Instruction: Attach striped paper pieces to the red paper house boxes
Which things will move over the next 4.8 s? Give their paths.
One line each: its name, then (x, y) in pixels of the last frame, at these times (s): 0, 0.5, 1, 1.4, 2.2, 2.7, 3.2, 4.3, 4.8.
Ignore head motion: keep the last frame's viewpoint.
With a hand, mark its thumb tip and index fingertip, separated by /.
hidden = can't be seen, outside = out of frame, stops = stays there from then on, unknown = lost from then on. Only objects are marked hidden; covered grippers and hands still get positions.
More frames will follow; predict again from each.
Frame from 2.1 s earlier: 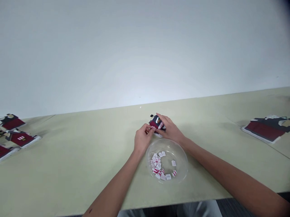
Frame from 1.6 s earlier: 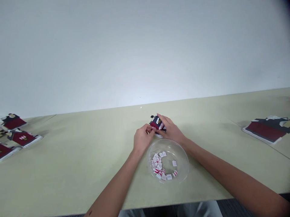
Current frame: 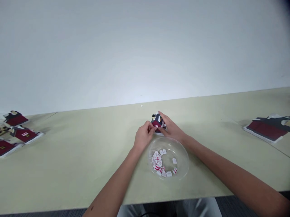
red paper house box: (158, 123) (157, 123) (156, 123) (156, 123) (154, 125) (153, 127) (130, 124) (71, 122) (63, 121)
red and white striped paper piece: (156, 127) (156, 126) (156, 127) (156, 128) (156, 128) (158, 128) (133, 125) hidden hidden
left hand: (156, 127)/(153, 129) (156, 127)/(154, 119) (157, 127)/(151, 116) (157, 127)/(151, 115) (156, 129)/(151, 114) (158, 130)/(155, 116) (133, 125)/(129, 115) (74, 121)/(66, 115) (70, 116)/(59, 114)
right hand: (158, 128)/(158, 111) (158, 129)/(159, 111) (158, 127)/(158, 112) (159, 127)/(158, 113) (160, 126)/(156, 117) (160, 127)/(155, 119) (157, 133)/(153, 124) (156, 135)/(153, 130) (155, 135)/(152, 130)

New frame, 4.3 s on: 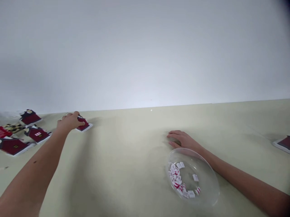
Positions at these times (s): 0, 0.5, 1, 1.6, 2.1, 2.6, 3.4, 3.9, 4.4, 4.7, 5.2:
red paper house box: (82, 124) (75, 122) (74, 122) (66, 123) stops
red paper house box: (284, 144) (284, 144) (284, 144) (284, 144) (284, 144) (270, 130) (187, 124) (182, 127) (174, 129) (174, 130) (175, 131)
red and white striped paper piece: hidden hidden hidden hidden hidden hidden (184, 137) (170, 133) (171, 133) (170, 133) (169, 131)
left hand: (86, 123)/(79, 116) (82, 117)/(72, 114) (82, 114)/(74, 109) (194, 155)/(190, 159) (190, 178)/(188, 177) (190, 175)/(189, 171) (186, 134)/(183, 138) (171, 129)/(169, 130) (173, 129)/(170, 131) (172, 129)/(170, 131) (171, 130)/(169, 130)
right hand: (170, 144)/(167, 137) (170, 143)/(166, 137) (169, 143)/(166, 136) (183, 138)/(179, 134) outside (288, 121)/outside (191, 120)/(194, 114) (187, 127)/(189, 116) (182, 135)/(180, 119) (182, 135)/(180, 120) (185, 133)/(181, 123)

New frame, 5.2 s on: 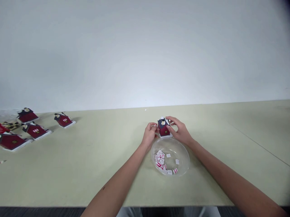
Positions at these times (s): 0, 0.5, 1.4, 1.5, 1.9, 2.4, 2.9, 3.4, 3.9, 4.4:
red and white striped paper piece: (157, 126) (156, 126) (159, 128) (160, 128) stops
left hand: (158, 125)/(157, 125) (157, 124)/(155, 125) (158, 127)/(157, 126) (161, 127)/(157, 127) (164, 125)/(158, 127) (165, 127)/(159, 127) (165, 127)/(159, 128) (165, 128)/(160, 128) (164, 127)/(161, 129) (163, 130)/(161, 129)

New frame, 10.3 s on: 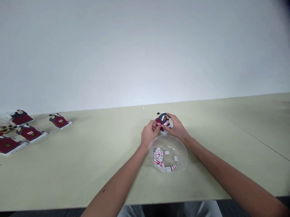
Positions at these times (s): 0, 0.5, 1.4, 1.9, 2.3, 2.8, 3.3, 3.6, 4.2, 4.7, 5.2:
left hand: (160, 126)/(158, 126) (160, 126)/(159, 128) (160, 126)/(160, 128) (160, 126)/(160, 128) (159, 126)/(159, 127) (159, 125)/(154, 120) (162, 127)/(157, 116) stops

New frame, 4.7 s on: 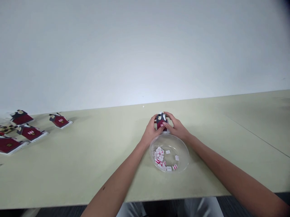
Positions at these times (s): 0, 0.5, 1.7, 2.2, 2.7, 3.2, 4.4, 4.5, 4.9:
right hand: (164, 123)/(163, 113) (168, 118)/(164, 114) stops

